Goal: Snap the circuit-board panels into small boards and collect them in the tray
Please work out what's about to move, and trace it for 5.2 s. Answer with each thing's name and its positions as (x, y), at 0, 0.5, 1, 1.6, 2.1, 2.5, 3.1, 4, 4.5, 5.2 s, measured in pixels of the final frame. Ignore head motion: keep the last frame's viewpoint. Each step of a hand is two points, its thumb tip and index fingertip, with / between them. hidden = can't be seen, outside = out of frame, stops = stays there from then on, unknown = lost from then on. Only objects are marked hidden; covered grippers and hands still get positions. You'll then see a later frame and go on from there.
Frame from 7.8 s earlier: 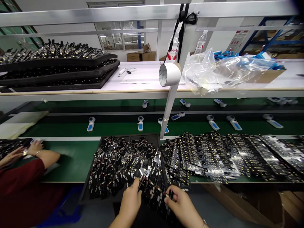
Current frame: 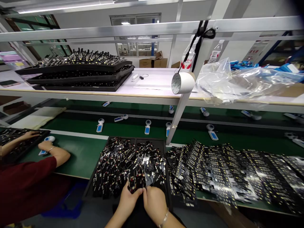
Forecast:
black circuit-board panel: (141, 178) (126, 163) hidden hidden hidden hidden hidden hidden hidden hidden
black circuit-board panel: hidden (193, 155) (198, 155) (156, 196) (147, 192) (137, 186) (148, 172) (147, 178) (143, 180) (137, 177)
left hand: (142, 187)/(139, 179) (129, 165)/(125, 158) (128, 184)/(125, 175) (136, 191)/(135, 172) (129, 180)/(126, 170) (133, 180)/(127, 163) (144, 177)/(145, 161) (138, 185)/(141, 176) (143, 186)/(140, 177) (142, 184)/(140, 175)
right hand: (144, 186)/(144, 193) (184, 157)/(194, 155) (207, 163)/(202, 156) (168, 202)/(170, 197) (160, 195)/(163, 186) (149, 189)/(148, 171) (148, 175)/(147, 178) (159, 174)/(158, 171) (151, 186)/(148, 181) (148, 187)/(144, 168)

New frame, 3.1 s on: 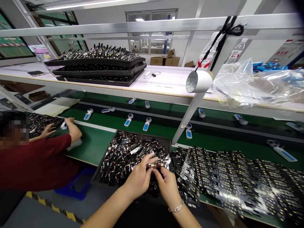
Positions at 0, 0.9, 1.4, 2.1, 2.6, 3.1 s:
black circuit-board panel: (155, 166) (152, 172) (148, 173) (143, 170) (144, 166) (150, 154)
left hand: (151, 170)/(152, 154) (144, 177)/(146, 169) (148, 179)/(145, 170) (147, 177)/(145, 169) (151, 173)/(148, 171) (152, 157)/(148, 154)
right hand: (154, 169)/(152, 172) (165, 170)/(163, 167) (155, 180)/(153, 175) (152, 181)/(149, 162) (153, 177)/(150, 160) (155, 160)/(159, 145)

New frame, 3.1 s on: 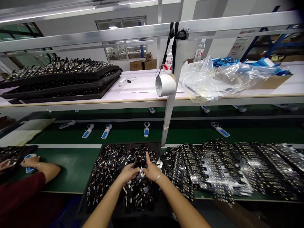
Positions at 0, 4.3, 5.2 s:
black circuit-board panel: hidden (133, 199) (132, 193)
left hand: (141, 169)/(137, 166) (136, 205)/(133, 195) (133, 199)/(133, 186)
right hand: (145, 172)/(147, 154) (138, 209)/(137, 199) (137, 199)/(137, 204)

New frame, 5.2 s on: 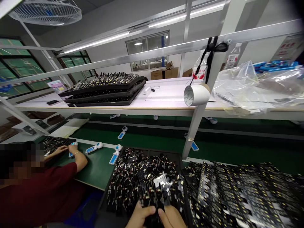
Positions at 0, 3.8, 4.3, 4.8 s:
left hand: (155, 208)/(154, 194) (153, 217)/(149, 206) (149, 224)/(147, 200) (149, 216)/(147, 205)

